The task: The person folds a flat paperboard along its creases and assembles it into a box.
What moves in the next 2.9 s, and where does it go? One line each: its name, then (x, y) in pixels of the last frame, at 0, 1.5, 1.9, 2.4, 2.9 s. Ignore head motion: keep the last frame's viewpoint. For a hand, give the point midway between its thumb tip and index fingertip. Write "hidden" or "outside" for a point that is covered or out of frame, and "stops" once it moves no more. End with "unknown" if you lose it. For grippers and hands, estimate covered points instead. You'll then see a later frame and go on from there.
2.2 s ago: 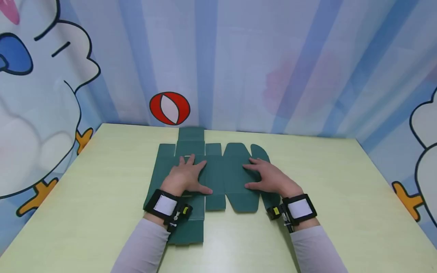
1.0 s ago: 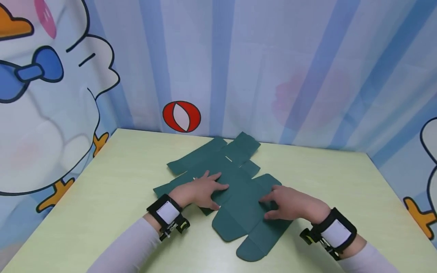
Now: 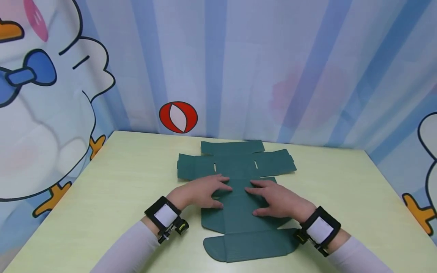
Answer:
left hand: (228, 194) (217, 151) (218, 154) (217, 150) (214, 146)

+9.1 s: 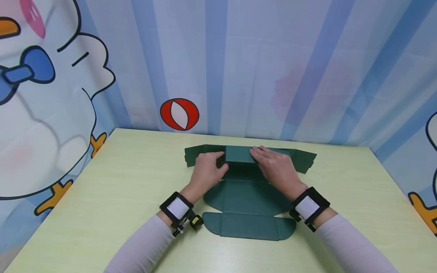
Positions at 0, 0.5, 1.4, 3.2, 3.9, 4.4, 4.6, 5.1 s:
left hand: (226, 156) (229, 155) (232, 154) (211, 160) (215, 164) (222, 160) (224, 161) (229, 168)

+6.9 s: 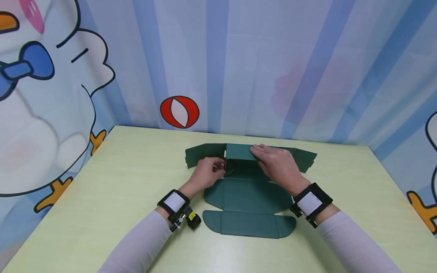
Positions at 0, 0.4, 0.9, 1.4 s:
left hand: (225, 165) (218, 150) (210, 141) (206, 148)

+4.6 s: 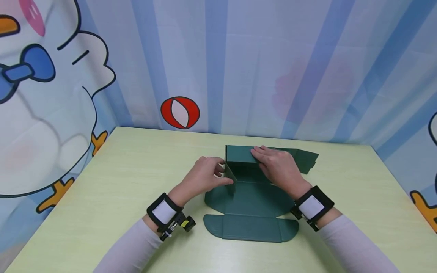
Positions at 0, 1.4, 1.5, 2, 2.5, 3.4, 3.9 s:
left hand: (230, 172) (229, 159) (228, 159) (228, 159) (228, 159) (243, 155) (243, 156)

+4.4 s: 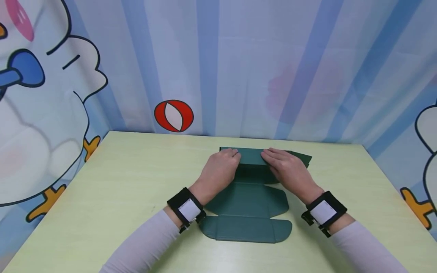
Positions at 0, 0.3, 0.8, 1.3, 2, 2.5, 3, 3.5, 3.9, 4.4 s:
right hand: (261, 159) (253, 159) (251, 160) (261, 161) (254, 162) (252, 156) (254, 155) (254, 155) (252, 155) (261, 158)

